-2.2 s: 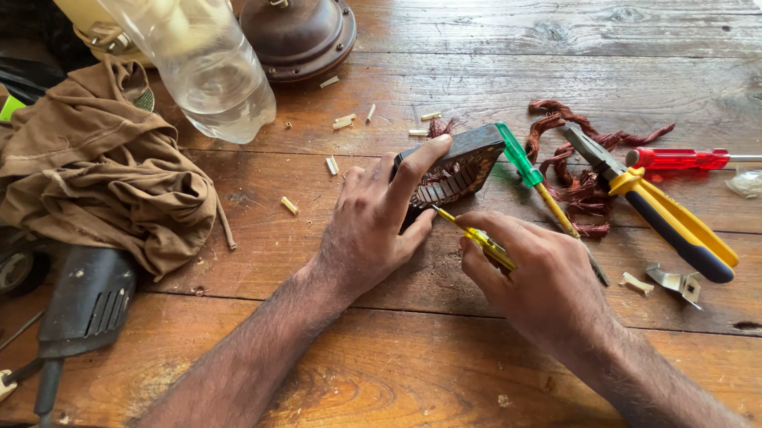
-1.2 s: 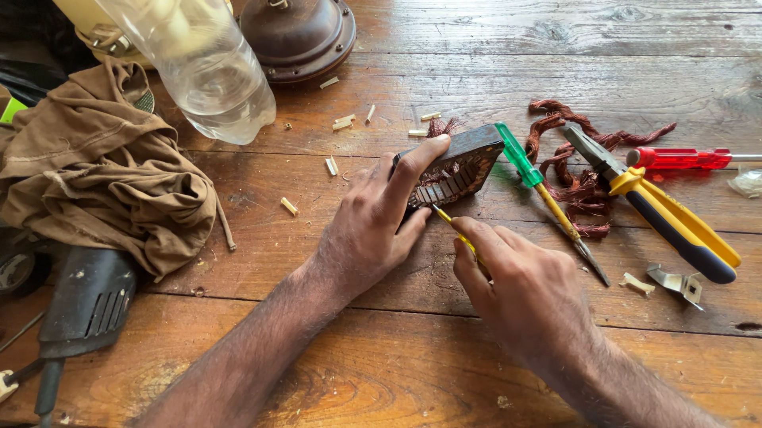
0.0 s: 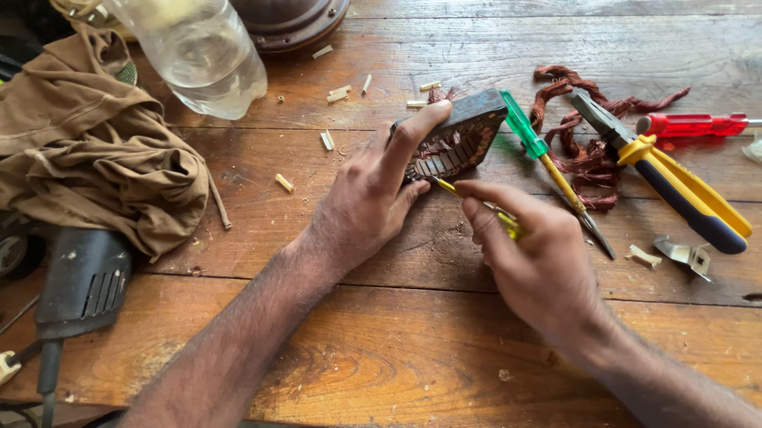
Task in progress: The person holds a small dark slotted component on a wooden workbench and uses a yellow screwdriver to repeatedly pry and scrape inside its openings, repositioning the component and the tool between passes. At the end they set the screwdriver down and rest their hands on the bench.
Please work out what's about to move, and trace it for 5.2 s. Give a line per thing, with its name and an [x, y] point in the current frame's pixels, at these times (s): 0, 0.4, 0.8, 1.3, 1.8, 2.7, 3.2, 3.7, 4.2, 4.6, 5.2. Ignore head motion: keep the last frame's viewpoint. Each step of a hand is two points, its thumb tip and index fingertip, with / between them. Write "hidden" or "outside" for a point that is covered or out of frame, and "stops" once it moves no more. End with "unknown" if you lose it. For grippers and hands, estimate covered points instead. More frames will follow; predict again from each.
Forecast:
small yellow screwdriver: [486, 207] [476, 196] [475, 197] [475, 197] [486, 197] [479, 186] [490, 184] [489, 189] [492, 187] [483, 188] [492, 173]
left hand: [435, 180]/[445, 105] [430, 183]/[440, 99] [425, 184]/[435, 97] [424, 182]/[428, 97] [428, 180]/[433, 99] [424, 183]/[430, 99] [426, 185]/[431, 99] [414, 200]/[402, 85] [414, 200]/[411, 86] [415, 200]/[412, 88] [412, 196]/[421, 92]
right hand: [471, 216]/[462, 190] [487, 194]/[466, 184] [489, 193]/[466, 181] [488, 185]/[464, 177] [470, 200]/[468, 175] [482, 182]/[464, 176] [487, 180]/[472, 171] [483, 186]/[471, 180] [486, 183]/[472, 178] [489, 179]/[469, 175] [485, 176]/[466, 157]

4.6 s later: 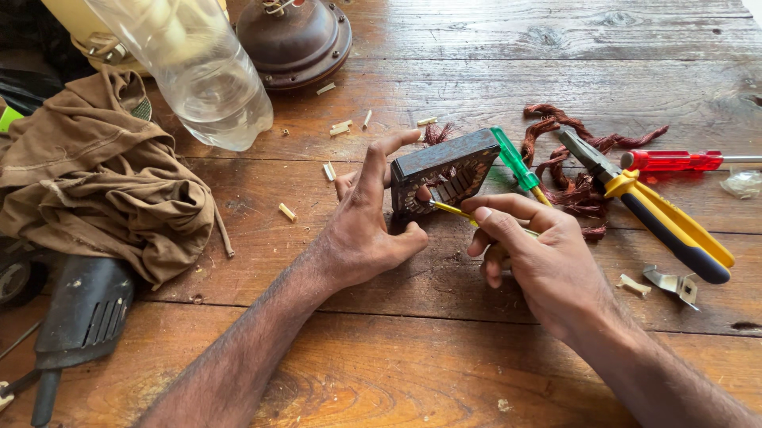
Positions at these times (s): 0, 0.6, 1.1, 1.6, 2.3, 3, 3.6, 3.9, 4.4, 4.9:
small yellow screwdriver: [479, 221] [487, 209] [495, 227] [488, 232] [487, 232] [484, 226] [479, 241] [474, 242] [495, 225] [512, 225]
left hand: [415, 232]/[413, 132] [413, 229]/[421, 136] [416, 231]/[414, 142] [434, 222]/[422, 136] [429, 222]/[429, 142] [433, 217]/[430, 140] [431, 217]/[427, 144] [431, 217]/[426, 146] [430, 215]/[425, 145] [449, 201]/[413, 129]
right hand: [485, 213]/[466, 209] [481, 212]/[462, 193] [473, 218]/[472, 192] [470, 239]/[470, 213] [473, 233]/[471, 215] [503, 212]/[474, 212] [463, 246]/[456, 219] [459, 255]/[452, 218] [475, 226]/[472, 197] [493, 226]/[490, 198]

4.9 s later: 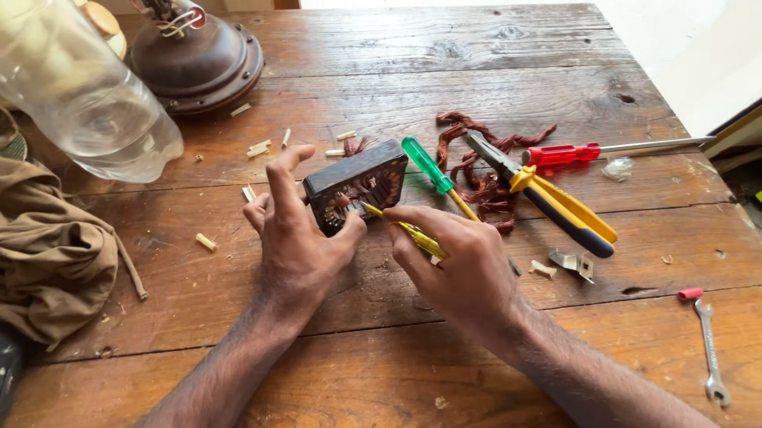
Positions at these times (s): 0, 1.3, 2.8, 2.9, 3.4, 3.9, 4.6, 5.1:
dark slotted motor stator: [356, 187] [356, 187] [350, 189] [340, 198] [341, 190] [329, 175] stops
small yellow screwdriver: [411, 232] [395, 240] [423, 234] [437, 221] [459, 181] [385, 226] [359, 235] [352, 239]
left hand: [356, 215]/[307, 149] [347, 217]/[331, 197] [340, 222]/[323, 217] [294, 186]/[313, 195] [386, 167]/[391, 141] [356, 136]/[366, 117] [358, 142]/[364, 128] [363, 148]/[368, 132]
right hand: [393, 234]/[387, 209] [379, 238]/[375, 219] [417, 216]/[429, 222] [427, 191]/[439, 195] [430, 186]/[437, 172] [369, 237]/[377, 217] [347, 245]/[344, 221] [339, 238]/[338, 219]

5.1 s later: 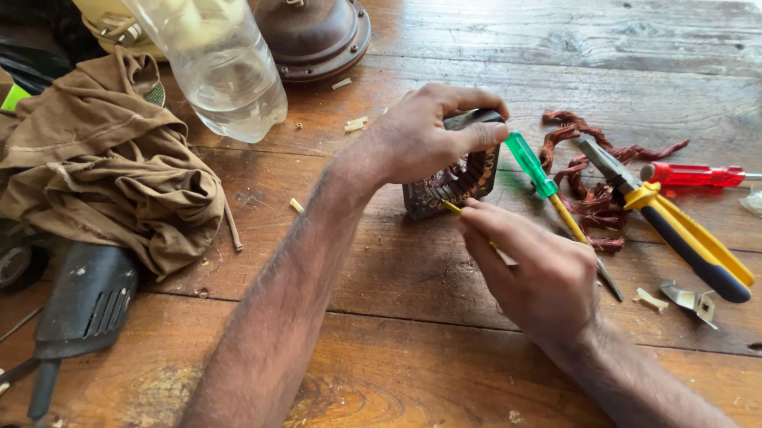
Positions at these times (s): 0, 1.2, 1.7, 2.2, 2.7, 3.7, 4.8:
dark slotted motor stator: [451, 165] [469, 171] stops
small yellow screwdriver: [479, 231] [525, 210] [522, 213] [521, 209] [511, 207] [525, 207] [489, 239]
left hand: [502, 137]/[503, 120] [452, 171]/[444, 181] [452, 171]/[445, 203] [451, 171]/[443, 205] [453, 172]/[438, 191] [462, 181]/[429, 196] [463, 178]/[450, 200]
right hand: [464, 228]/[469, 207] [508, 210]/[520, 179] [505, 212]/[509, 188] [521, 202]/[512, 193] [526, 199]/[508, 189] [527, 203]/[513, 189] [476, 252]/[475, 213]

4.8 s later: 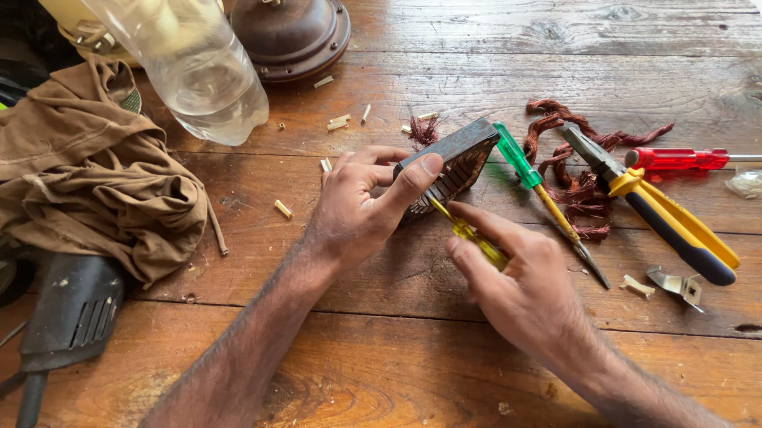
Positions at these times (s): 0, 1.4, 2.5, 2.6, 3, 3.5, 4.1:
small yellow screwdriver: [468, 233] [478, 213] [483, 235] [482, 239] [485, 240] [489, 246] [482, 232]
left hand: [433, 173]/[426, 195] [429, 174]/[413, 165] [438, 176]/[413, 171] [436, 177]/[415, 175] [437, 175]/[418, 175] [436, 174]/[423, 170] [432, 168]/[424, 180]
right hand: [454, 247]/[454, 208] [480, 232]/[468, 187] [483, 252]/[470, 223] [482, 254]/[474, 229] [485, 259]/[474, 223] [476, 261]/[482, 230] [482, 257]/[471, 237]

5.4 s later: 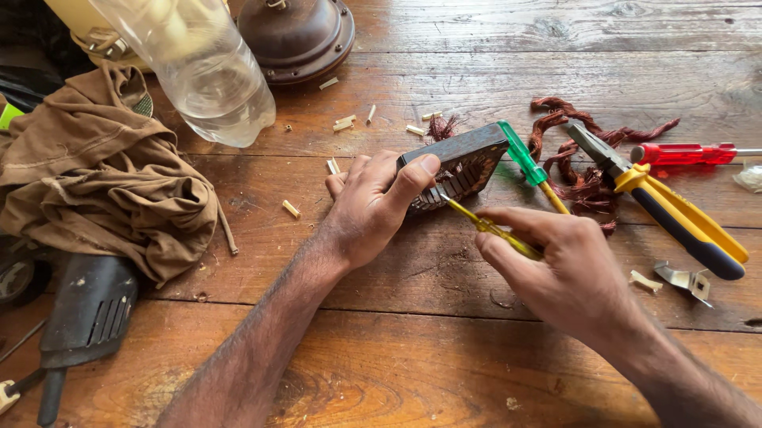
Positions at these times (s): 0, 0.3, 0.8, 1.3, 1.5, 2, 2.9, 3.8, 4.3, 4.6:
small yellow screwdriver: [489, 228] [481, 228] [480, 224] [487, 223] [478, 216] [484, 224] [494, 223] [484, 227] [485, 213] [468, 203]
left hand: [429, 164]/[424, 183] [427, 163]/[422, 181] [429, 166]/[425, 178] [428, 164]/[427, 181] [430, 164]/[425, 172] [430, 165]/[427, 194] [432, 169]/[436, 192] [431, 162]/[430, 191] [437, 173]/[435, 172] [433, 172]/[429, 158]
right hand: [483, 241]/[480, 214] [476, 239]/[472, 215] [480, 230]/[466, 238] [495, 225]/[481, 236] [479, 230]/[460, 231] [487, 229]/[469, 237] [495, 215]/[490, 231] [486, 223]/[480, 248] [495, 209]/[473, 214] [479, 206]/[453, 203]

